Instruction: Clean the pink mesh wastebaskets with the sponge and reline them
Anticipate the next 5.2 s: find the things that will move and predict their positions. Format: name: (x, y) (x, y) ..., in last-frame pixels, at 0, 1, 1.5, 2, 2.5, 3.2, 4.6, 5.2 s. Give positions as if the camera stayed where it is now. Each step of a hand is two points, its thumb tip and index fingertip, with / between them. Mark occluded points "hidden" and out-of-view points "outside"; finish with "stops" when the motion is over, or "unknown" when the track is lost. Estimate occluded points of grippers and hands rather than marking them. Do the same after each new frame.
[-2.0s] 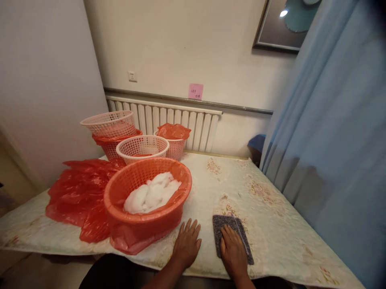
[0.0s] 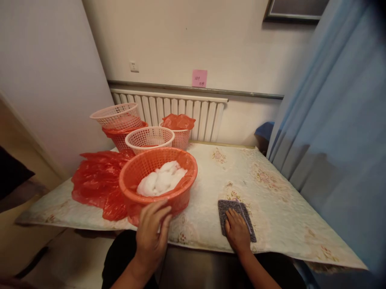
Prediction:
pink mesh wastebasket: (159, 185) (159, 184) (158, 184) (159, 186) (157, 186) (165, 190) stops
red plastic bag with white waste: (159, 184) (159, 183) (158, 184) (159, 186) (157, 185) (165, 189) (168, 189) (169, 188)
left hand: (166, 215)/(171, 208) (156, 201)/(158, 197) (157, 201)/(159, 195) (107, 199)/(109, 189) (126, 185)/(133, 180) (128, 183)/(133, 176) (144, 202)/(147, 197) (142, 212)/(144, 203)
right hand: (227, 221)/(226, 212) (227, 221)/(226, 212) (228, 222)/(226, 212) (218, 204)/(216, 199) (193, 171)/(188, 166) (201, 194)/(202, 186) (192, 202)/(188, 205) (191, 205)/(191, 206)

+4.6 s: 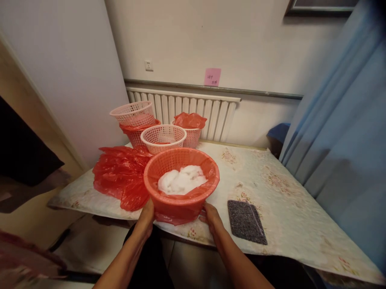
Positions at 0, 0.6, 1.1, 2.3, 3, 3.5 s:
pink mesh wastebasket: (181, 186) (181, 186) (181, 186) (181, 186) (187, 188) (199, 196)
red plastic bag with white waste: (181, 185) (182, 184) (182, 183) (183, 181) (187, 182) (200, 192)
left hand: (160, 195)/(162, 191) (158, 204)/(160, 196) (157, 205)/(159, 198) (148, 197)/(149, 192) (159, 188)/(154, 195) (171, 205)/(172, 203)
right hand: (203, 199)/(199, 202) (203, 202)/(202, 203) (208, 204)/(209, 200) (218, 186)/(219, 182) (219, 182)/(219, 183) (240, 200)/(237, 193)

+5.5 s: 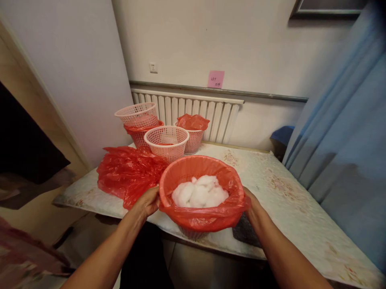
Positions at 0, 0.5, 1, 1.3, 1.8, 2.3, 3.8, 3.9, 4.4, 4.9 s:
red plastic bag with white waste: (202, 193) (202, 194) (201, 191) (199, 193) (199, 192) (200, 191) (196, 185) (195, 183) (199, 176) (199, 176)
left hand: (172, 188)/(174, 183) (172, 186)/(172, 183) (166, 172)/(165, 166) (162, 168)/(162, 162) (171, 170)/(170, 167) (173, 156)/(173, 157) (163, 180)/(162, 179) (158, 177)/(154, 177) (142, 155)/(138, 156) unknown

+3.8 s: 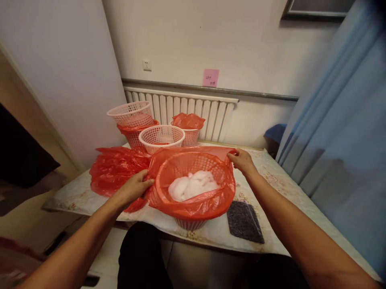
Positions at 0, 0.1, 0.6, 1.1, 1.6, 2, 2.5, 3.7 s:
red plastic bag with white waste: (192, 184) (191, 182) (195, 175) stops
left hand: (159, 181)/(158, 179) (154, 177)/(150, 178) (136, 156)/(133, 156) unknown
right hand: (229, 155)/(228, 155) (234, 156)/(230, 154) (254, 140)/(257, 139) (242, 161)/(240, 149) (234, 151)/(236, 149) (236, 154)/(232, 149) (234, 152)/(237, 147) (247, 145)/(251, 142)

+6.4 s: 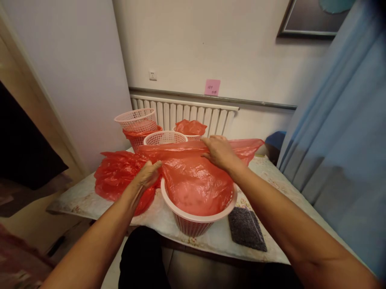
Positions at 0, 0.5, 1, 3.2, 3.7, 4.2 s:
red plastic bag with white waste: (198, 177) (199, 185) (200, 187) (199, 192) (197, 196) (196, 196)
left hand: (165, 161)/(167, 156) (189, 161)/(190, 157) (194, 160)/(194, 161) (201, 173)/(203, 171) unknown
right hand: (202, 153)/(200, 142) (196, 169)/(195, 171) (197, 178)/(196, 177) (201, 173)/(196, 176) (200, 173)/(191, 167) (202, 178)/(201, 178)

